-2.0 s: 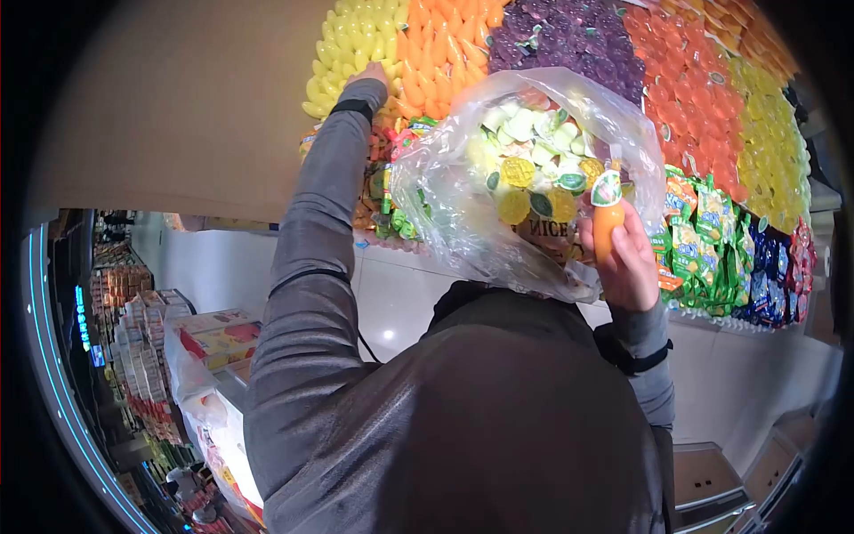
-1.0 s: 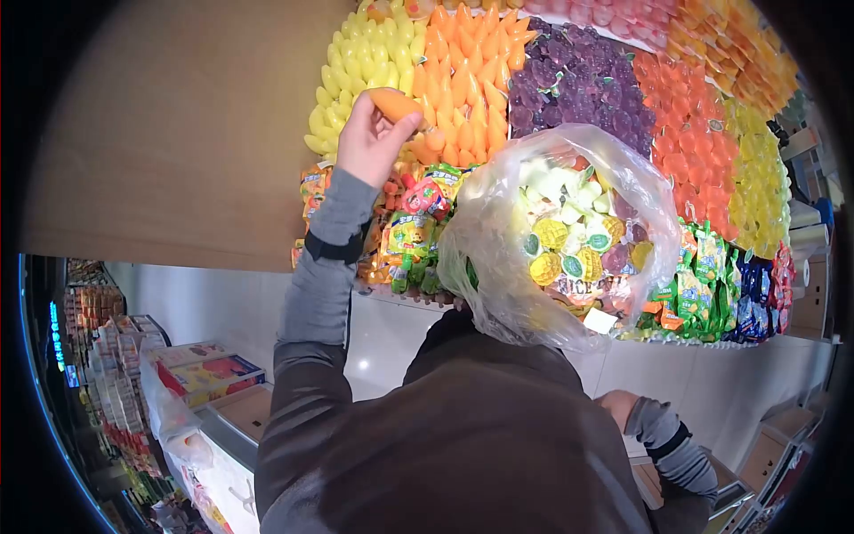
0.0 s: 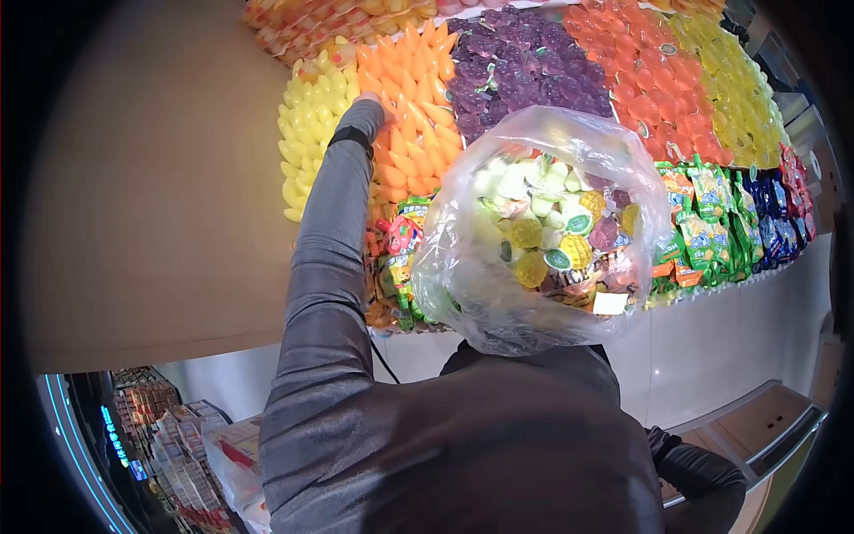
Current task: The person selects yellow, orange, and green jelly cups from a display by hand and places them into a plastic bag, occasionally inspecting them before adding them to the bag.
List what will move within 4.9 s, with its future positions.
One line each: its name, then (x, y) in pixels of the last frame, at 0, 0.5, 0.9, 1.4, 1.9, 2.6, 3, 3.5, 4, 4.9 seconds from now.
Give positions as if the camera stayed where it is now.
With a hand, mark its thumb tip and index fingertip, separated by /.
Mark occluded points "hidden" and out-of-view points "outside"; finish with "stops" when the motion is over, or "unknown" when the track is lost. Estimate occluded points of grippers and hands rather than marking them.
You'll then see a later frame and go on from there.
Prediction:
clear plastic bag of jelly cups: (544, 227) (544, 227) (544, 227) (544, 227) (544, 227) (552, 201) (561, 240) (572, 239) (554, 192) (554, 192)
yellow pineapple jelly cup: hidden hidden hidden hidden hidden hidden (538, 198) (534, 193) (661, 226) (776, 138)
yellow pineapple jelly cup: hidden hidden hidden hidden hidden hidden hidden hidden (517, 259) (554, 180)
left hand: (396, 120)/(383, 115) (398, 128)/(384, 120) (392, 101)/(378, 102) (400, 106)/(389, 97) (555, 336)/(578, 306) (480, 278)/(486, 267) (522, 358)/(523, 345) (572, 342)/(585, 334) (527, 268)/(512, 241) (569, 190)/(530, 163)
right hand: (613, 427)/(614, 422) (608, 432)/(609, 426) (610, 434)/(610, 429) (608, 437)/(607, 430) (634, 415)/(636, 406) (662, 226)/(649, 250) (617, 229)/(601, 213) (534, 206)/(527, 175) (665, 203)/(636, 209) (762, 131)/(770, 128)

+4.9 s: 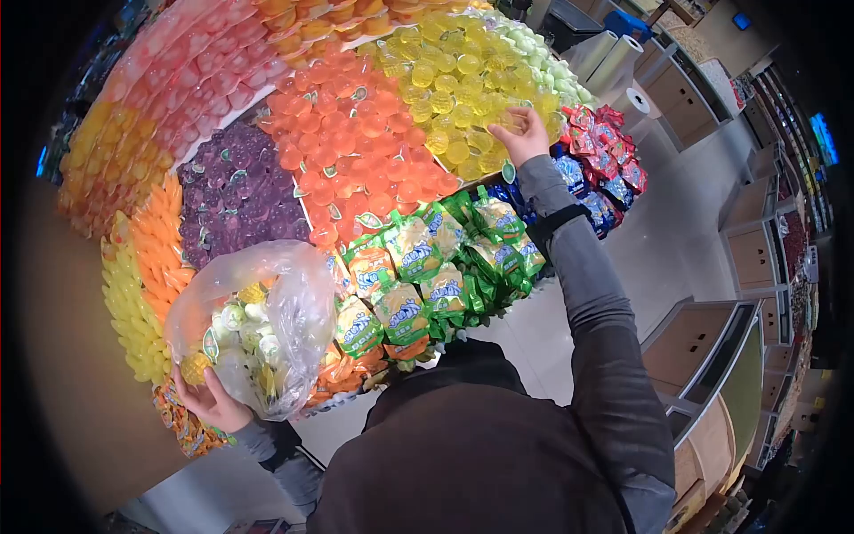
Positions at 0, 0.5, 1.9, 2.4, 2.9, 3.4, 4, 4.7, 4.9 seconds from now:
yellow pineapple jelly cup: (511, 124) (476, 99) hidden hidden hidden hidden hidden hidden hidden
yellow pineapple jelly cup: (196, 368) (224, 427) (412, 272) (527, 77) (525, 74) (511, 86) hidden hidden hidden
left hand: (206, 371)/(179, 365) (238, 427)/(200, 434) (413, 313)/(371, 266) (376, 312)/(338, 282) (368, 309)/(332, 280) (375, 299)/(344, 270) (381, 303)/(348, 275) (361, 328)/(327, 305) (363, 326)/(330, 301)
right hand: (489, 127)/(509, 112) (469, 112)/(476, 91) (417, 280)/(395, 235) (520, 77)/(536, 68) (518, 85)/(527, 69) (514, 93)/(512, 77) (510, 89)/(514, 71) (514, 93)/(506, 81) (519, 77)/(508, 68)

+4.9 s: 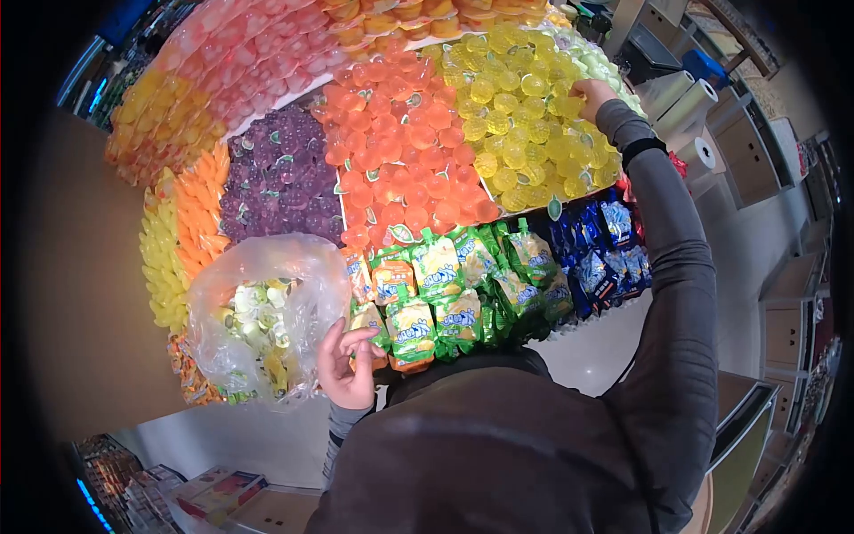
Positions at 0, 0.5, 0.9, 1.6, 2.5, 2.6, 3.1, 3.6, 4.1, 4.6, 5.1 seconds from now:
yellow pineapple jelly cup: hidden hidden hidden (272, 280) (272, 280) (272, 280) (255, 308) (328, 345) (596, 233) (578, 108) (550, 109)
yellow pineapple jelly cup: hidden hidden hidden hidden (245, 387) (245, 387) (252, 372) (231, 367) (216, 396) (361, 417) (367, 390)
yellow pineapple jelly cup: hidden hidden hidden hidden hidden hidden hidden (243, 370) (240, 411) (373, 433) (380, 410)
left hand: (364, 345)/(337, 316) (372, 336)/(348, 307) (365, 349)/(342, 321) (357, 377)/(336, 353) (254, 376)/(246, 363) (252, 379)/(238, 365) (278, 387)/(266, 365) (252, 366)/(240, 347) (210, 382)/(229, 371) (326, 405)/(360, 388) (334, 387)/(366, 366)
right hand: (584, 109)/(573, 97) (575, 123)/(562, 111) (577, 123)/(558, 118) (575, 121)/(570, 117) (255, 327)/(238, 322) (252, 330)/(237, 320) (253, 320)/(244, 302) (311, 354)/(319, 329) (591, 246)/(614, 226) (572, 115)/(585, 99) (547, 118)/(553, 101)

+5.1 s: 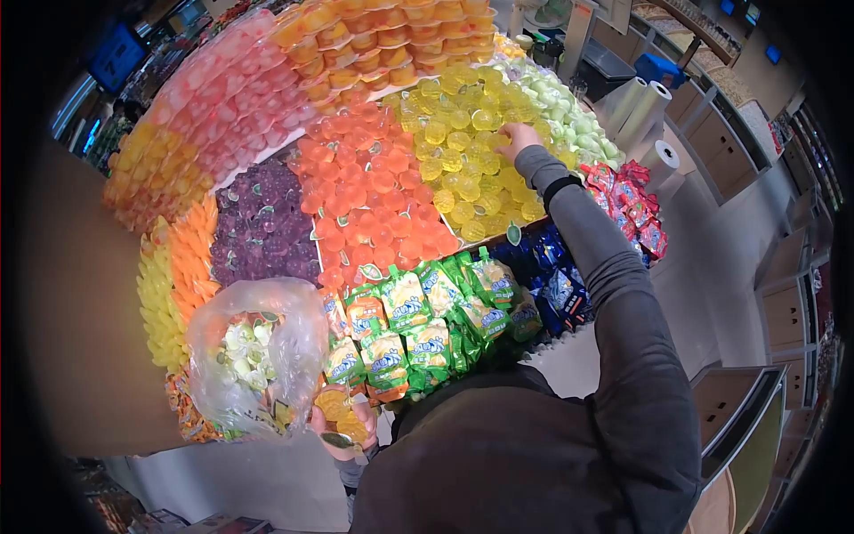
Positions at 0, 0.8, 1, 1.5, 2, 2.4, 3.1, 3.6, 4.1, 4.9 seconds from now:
yellow pineapple jelly cup: (332, 403) (359, 356) (355, 355) (351, 348) (358, 352) (363, 354) (361, 347) (361, 347) (367, 349) (577, 184)
yellow pineapple jelly cup: (351, 427) (368, 384) (364, 385) (361, 378) (368, 379) (374, 380) (371, 374) (370, 373) (378, 375) (387, 356)
left hand: (309, 406)/(336, 387) (333, 356)/(358, 338) (328, 359)/(353, 340) (328, 352)/(353, 336) (336, 354)/(355, 336) (348, 359)/(356, 342) (346, 348)/(356, 334) (348, 348)/(358, 336) (364, 351)/(369, 335) (365, 352)/(381, 334)
right hand: (498, 149)/(501, 132) (520, 103)/(529, 90) (509, 116)/(518, 101) (504, 124)/(504, 116) (499, 118)/(510, 98) (467, 142)/(467, 124) (509, 123)/(516, 108) (504, 128)/(505, 118) (448, 222)/(439, 194) (561, 189)/(577, 178)

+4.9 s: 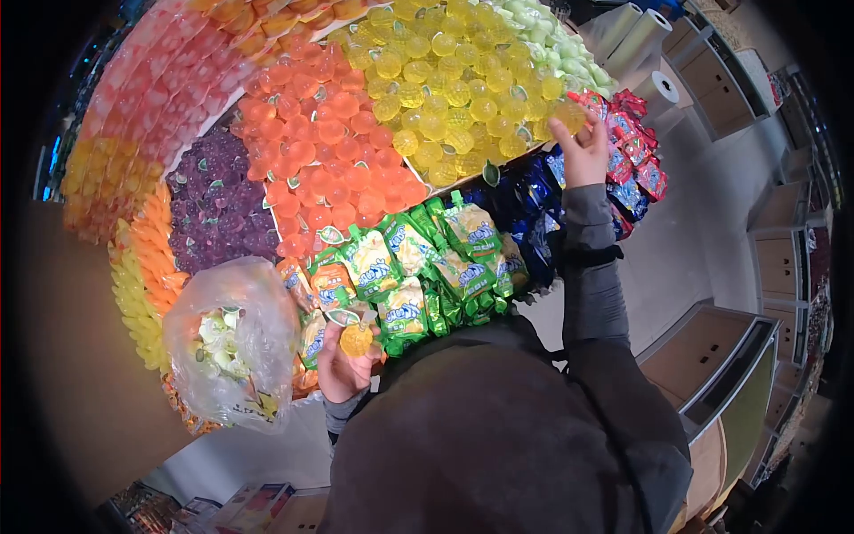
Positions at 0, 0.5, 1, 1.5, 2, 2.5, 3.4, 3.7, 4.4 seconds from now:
yellow pineapple jelly cup: (567, 119) (543, 137) (513, 134) (487, 147) (487, 146) (487, 146) (487, 146) (487, 146) hidden
yellow pineapple jelly cup: (355, 339) (357, 336) (358, 337) (358, 336) (383, 311) (386, 315) (354, 314) (360, 317) (447, 146)
left hand: (330, 341)/(346, 314) (350, 342)/(349, 320) (350, 344)/(349, 320) (351, 342)/(348, 321) (362, 307)/(373, 280) (383, 326)/(370, 298) (362, 327)/(335, 296) (346, 326)/(339, 294) (336, 336)/(328, 315)
right hand: (547, 125)/(567, 112) (536, 147)/(550, 127) (504, 146)/(518, 121) (487, 156)/(495, 136) (498, 164)/(503, 141) (409, 330)/(382, 293) (380, 333)/(359, 304) (374, 338)/(357, 319) (429, 168)/(443, 133)

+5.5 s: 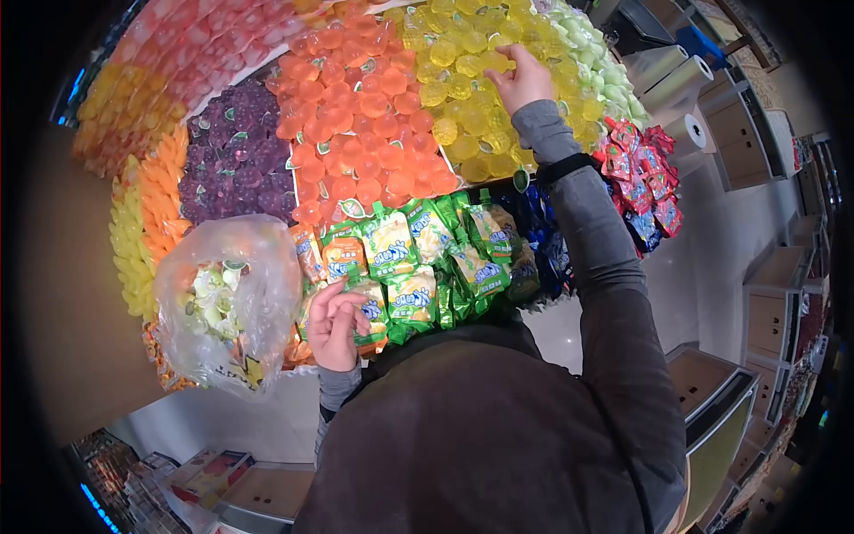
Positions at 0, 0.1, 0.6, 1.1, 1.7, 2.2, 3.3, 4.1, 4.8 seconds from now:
left hand: (344, 305)/(337, 281) (346, 304)/(340, 280) (343, 311)/(337, 289) (336, 320)/(331, 301) (327, 363)/(319, 345) (301, 359)/(295, 343) (269, 382)/(265, 370) (298, 366)/(295, 352) (321, 373)/(318, 359)
right hand: (487, 75)/(501, 55) (479, 79)/(490, 60) (492, 82)/(491, 53) (477, 91)/(481, 69) (482, 68)/(487, 46) (475, 89)/(488, 67) (501, 47)/(515, 30) (484, 63)/(493, 49) (496, 58)/(497, 60)

